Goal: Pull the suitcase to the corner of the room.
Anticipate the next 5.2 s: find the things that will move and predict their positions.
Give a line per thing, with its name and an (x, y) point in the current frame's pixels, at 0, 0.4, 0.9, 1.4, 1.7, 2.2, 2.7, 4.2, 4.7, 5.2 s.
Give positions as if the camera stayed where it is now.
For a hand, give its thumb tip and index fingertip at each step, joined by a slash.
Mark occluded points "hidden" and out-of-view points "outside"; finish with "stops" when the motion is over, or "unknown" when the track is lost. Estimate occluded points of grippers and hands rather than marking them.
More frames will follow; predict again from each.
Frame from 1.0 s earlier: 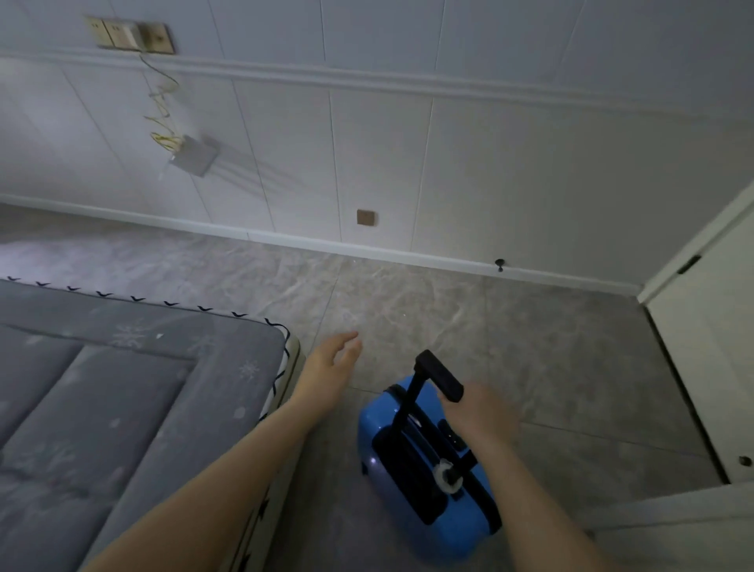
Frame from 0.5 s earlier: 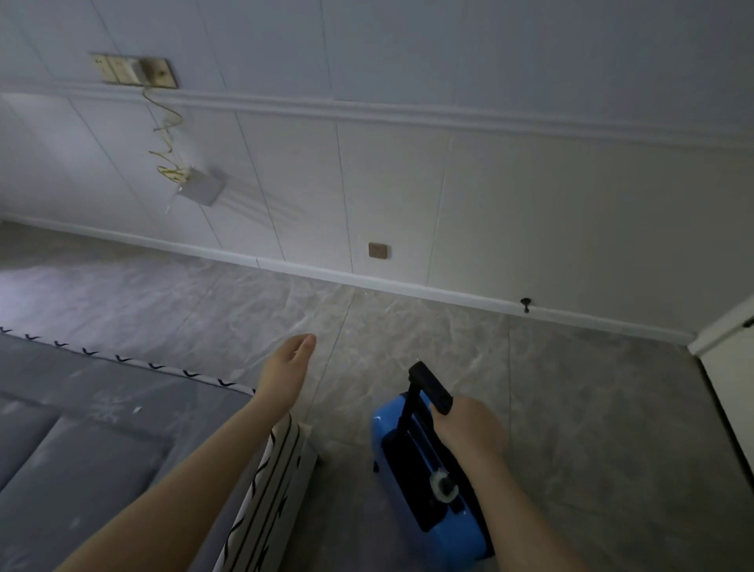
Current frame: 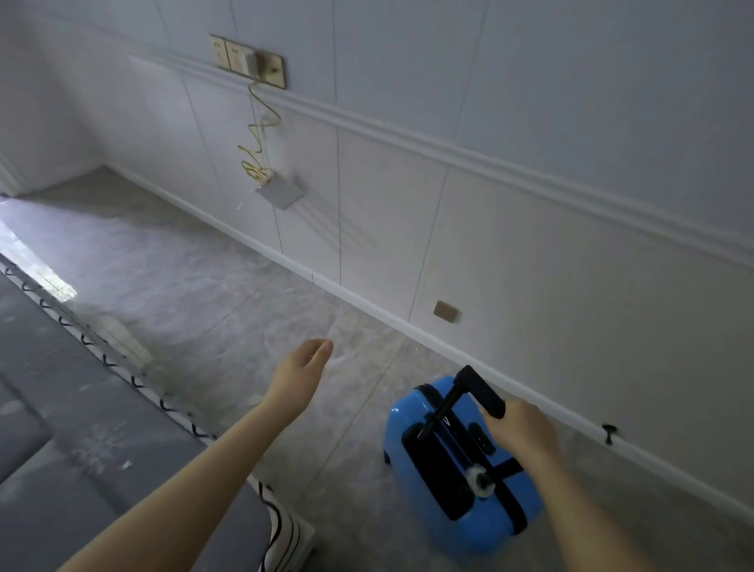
small blue suitcase: (459, 468) (430, 330) (376, 249) (265, 214) (195, 200) (126, 166) (76, 140) (3, 67) (0, 56) outside
left hand: (326, 341)/(330, 341) (327, 254)/(329, 261) (272, 211)/(273, 219) (160, 187)/(164, 193) (87, 182)/(94, 186) (6, 138)/(16, 144) outside outside outside outside
right hand: (483, 407)/(492, 430) (446, 297)/(456, 306) (377, 227)/(387, 226) (264, 190)/(273, 191) (193, 171)/(200, 176) (115, 142)/(120, 148) (69, 110)/(80, 116) (3, 50)/(9, 55) (3, 40)/(9, 46) (2, 35)/(7, 38)

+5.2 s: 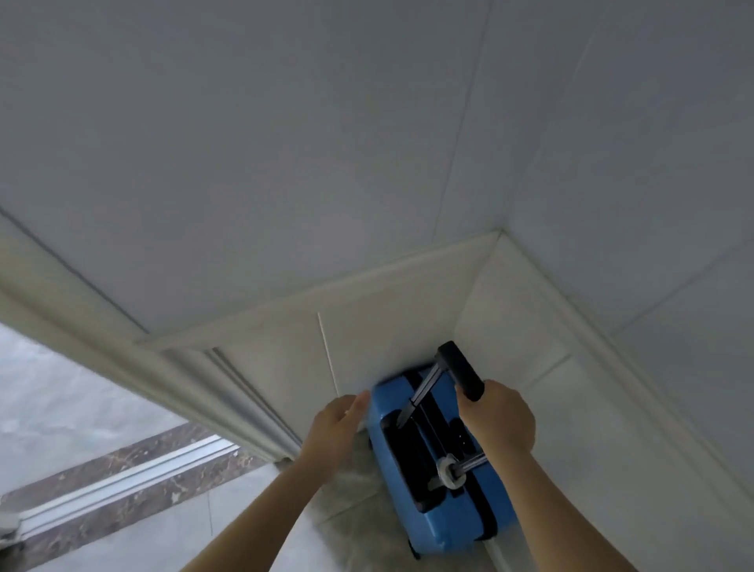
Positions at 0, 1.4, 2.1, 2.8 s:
left hand: (366, 389)/(374, 402) (417, 469)/(415, 458) (380, 420)/(384, 431) (370, 440)/(376, 444)
right hand: (460, 384)/(474, 408) (546, 507)/(519, 516) (421, 458)/(415, 464) (418, 471)/(411, 483)

